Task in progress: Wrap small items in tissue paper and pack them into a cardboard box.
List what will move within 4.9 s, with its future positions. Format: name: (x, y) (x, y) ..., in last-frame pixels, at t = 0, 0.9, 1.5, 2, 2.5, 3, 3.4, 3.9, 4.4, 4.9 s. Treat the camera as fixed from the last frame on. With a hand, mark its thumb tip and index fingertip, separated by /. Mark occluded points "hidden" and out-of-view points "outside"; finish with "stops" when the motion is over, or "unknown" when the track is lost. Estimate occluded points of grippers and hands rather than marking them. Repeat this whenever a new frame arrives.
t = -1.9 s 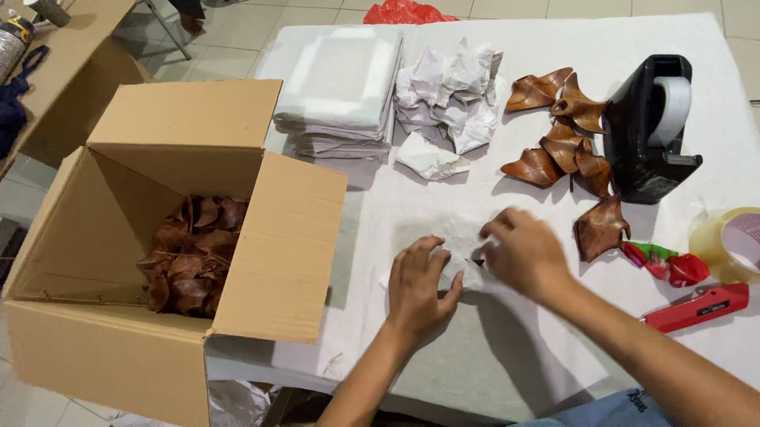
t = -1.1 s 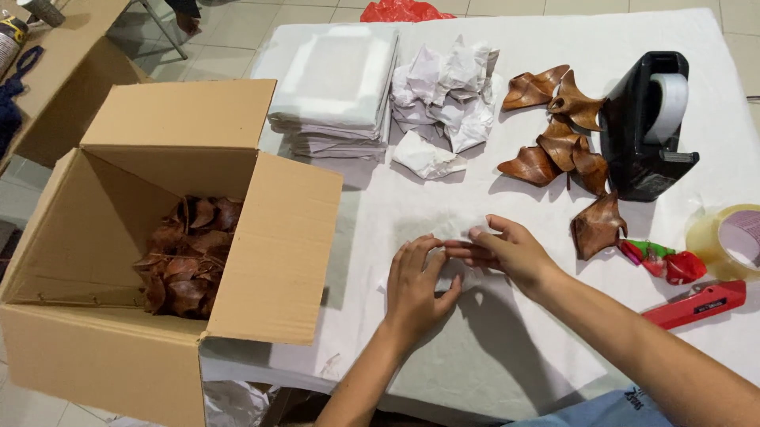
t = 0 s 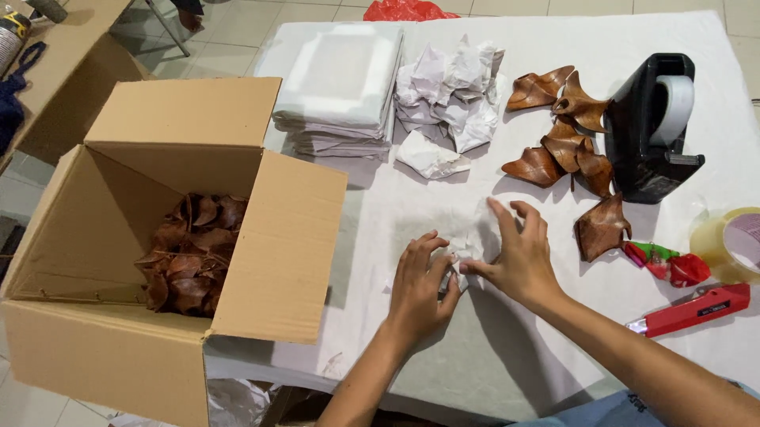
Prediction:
small item wrapped in white tissue paper: (457, 261) (441, 259) (425, 258) (429, 256) (430, 255) (429, 255) (436, 259) (435, 263) stops
left hand: (455, 276)/(453, 263) (461, 293)/(456, 270) (441, 300)/(441, 284) (439, 296)/(433, 266) (427, 272)/(430, 268) (436, 279)/(431, 259) (436, 283)/(435, 262) (432, 287)/(434, 262) (433, 287)/(436, 263) (431, 285)/(432, 277)
right hand: (462, 268)/(493, 201) (475, 272)/(471, 225) (450, 300)/(445, 278) (458, 278)/(455, 266) (446, 277)/(441, 267) (446, 279)/(442, 257) (449, 274)/(463, 233) (451, 276)/(467, 266) (455, 283)/(453, 273) (450, 284)/(436, 279)

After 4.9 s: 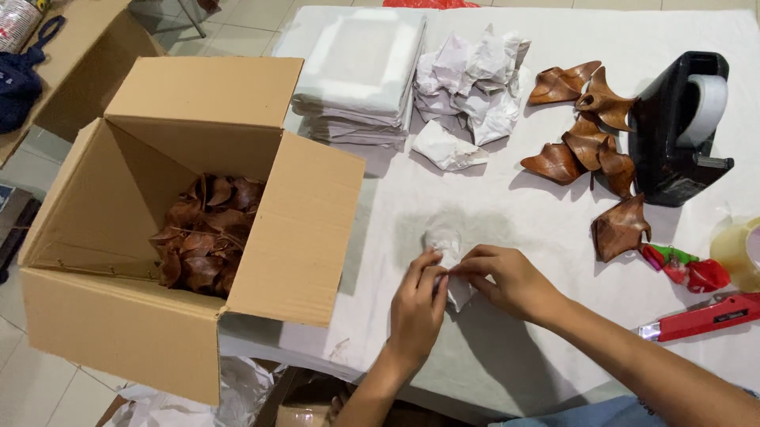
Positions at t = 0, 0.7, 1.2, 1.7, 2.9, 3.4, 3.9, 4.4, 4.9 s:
small item wrapped in white tissue paper: (449, 259) (458, 252) (456, 261) (456, 260) (461, 269) (451, 272) (455, 274) (448, 280) (450, 276)
left hand: (445, 277)/(446, 269) (457, 293)/(452, 272) (458, 293)/(454, 273) (457, 295)/(455, 278) (455, 297)/(457, 280) (456, 300)/(455, 283) (453, 295)/(452, 279) (450, 294)/(452, 285) (443, 290)/(451, 278)
right hand: (464, 277)/(449, 272) (454, 284)/(472, 204) (453, 281)/(455, 249) (460, 256)/(451, 239) (469, 254)/(471, 241) (461, 268)/(454, 260) (484, 283)/(452, 272) (465, 285)/(457, 268) (466, 276)/(462, 278)

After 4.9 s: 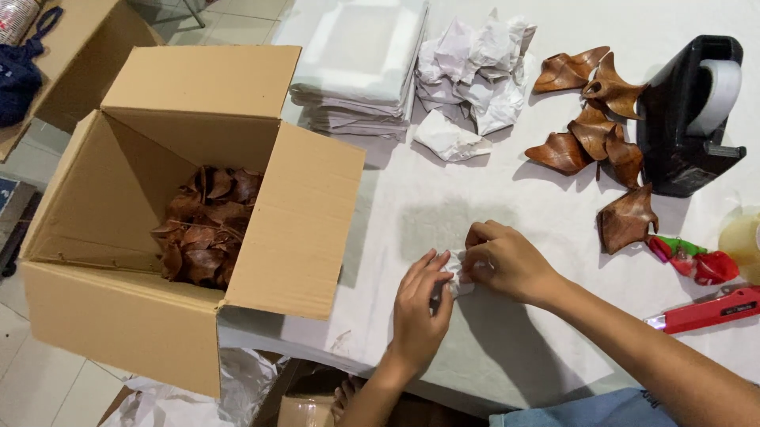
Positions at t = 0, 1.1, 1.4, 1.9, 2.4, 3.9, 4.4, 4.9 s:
left hand: (447, 285)/(455, 273) (437, 281)/(447, 254) (442, 278)/(445, 265) (440, 279)/(447, 264) (441, 279)/(448, 268) (436, 283)/(442, 266) stops
right hand: (470, 271)/(466, 273) (451, 273)/(474, 278) (462, 263)/(474, 283) (460, 262)/(474, 274) (619, 143)/(612, 139) (709, 172)/(713, 181) (498, 246)/(496, 244) (452, 266)/(448, 277)

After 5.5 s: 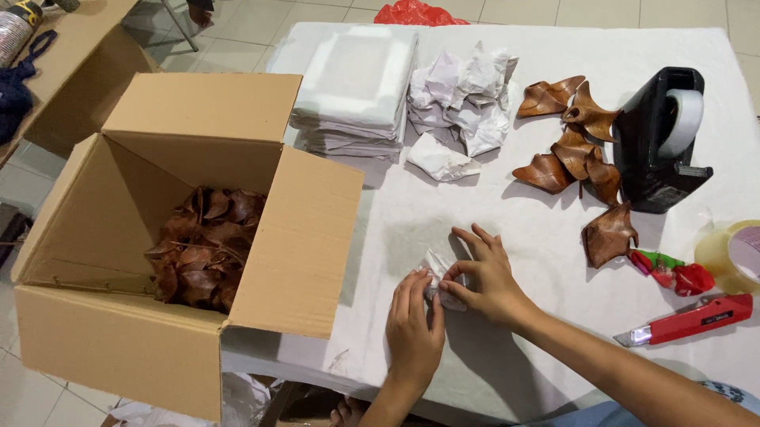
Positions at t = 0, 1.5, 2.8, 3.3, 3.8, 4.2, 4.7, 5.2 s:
small item wrapped in white tissue paper: (439, 280) (443, 279) (439, 288) (439, 154) stops
left hand: (435, 296)/(432, 278) (433, 296)/(437, 281) (426, 297)/(418, 273) (423, 304)/(405, 274) (421, 337)/(403, 301) (335, 408)/(348, 392) outside outside
right hand: (441, 285)/(447, 286) (441, 277)/(461, 268) (441, 299)/(439, 252) (452, 175)/(463, 167) (444, 389)/(421, 333) (468, 250)/(477, 206) (401, 369)/(382, 349) (366, 421)/(364, 406)

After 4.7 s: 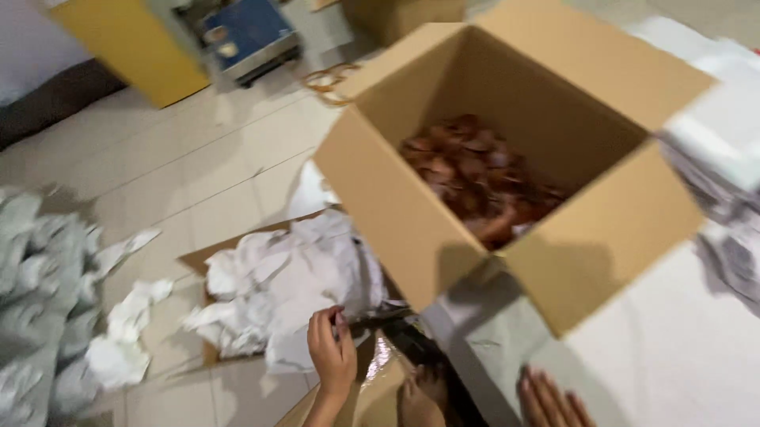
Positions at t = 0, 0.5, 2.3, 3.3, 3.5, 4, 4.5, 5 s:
torn sheet of white tissue paper: hidden hidden (615, 370) (668, 394) (671, 410) outside outside outside
left hand: (337, 316)/(342, 310) (270, 300)/(277, 296) outside outside/(698, 413) outside/(682, 415) outside outside/(685, 376) (647, 397)/(660, 367)
right hand: (512, 397)/(505, 365) (417, 391)/(422, 379) (626, 399)/(643, 342) outside (638, 402)/(635, 354) outside outside outside

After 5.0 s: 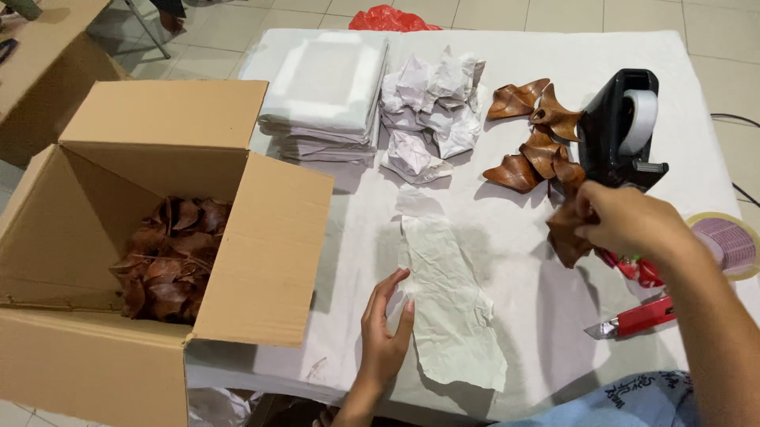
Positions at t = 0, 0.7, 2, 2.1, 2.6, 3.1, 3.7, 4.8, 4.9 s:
torn sheet of white tissue paper: (449, 297) (448, 296) (442, 270) (441, 269) (438, 265) (444, 261) (443, 254) (449, 252) (449, 251)
brown wooden stingray figurine: (569, 222) (455, 317) (437, 300) (437, 299) (432, 292) (431, 288) (433, 306) (431, 288) (431, 288)
left hand: (410, 301)/(406, 272) (423, 309)/(424, 286) (440, 353)/(429, 352) (435, 347)/(430, 342) (430, 332)/(418, 335) (427, 314)/(417, 320) (445, 294)/(443, 292) (440, 311)/(446, 306) (435, 310)/(441, 298)
right hand: (582, 234)/(584, 220) (476, 311)/(453, 302) (466, 307)/(468, 298) (468, 305)/(465, 292) (467, 298)/(448, 286) (452, 306)/(455, 293) (457, 304)/(452, 291) (462, 318)/(441, 289) (465, 319)/(441, 289)

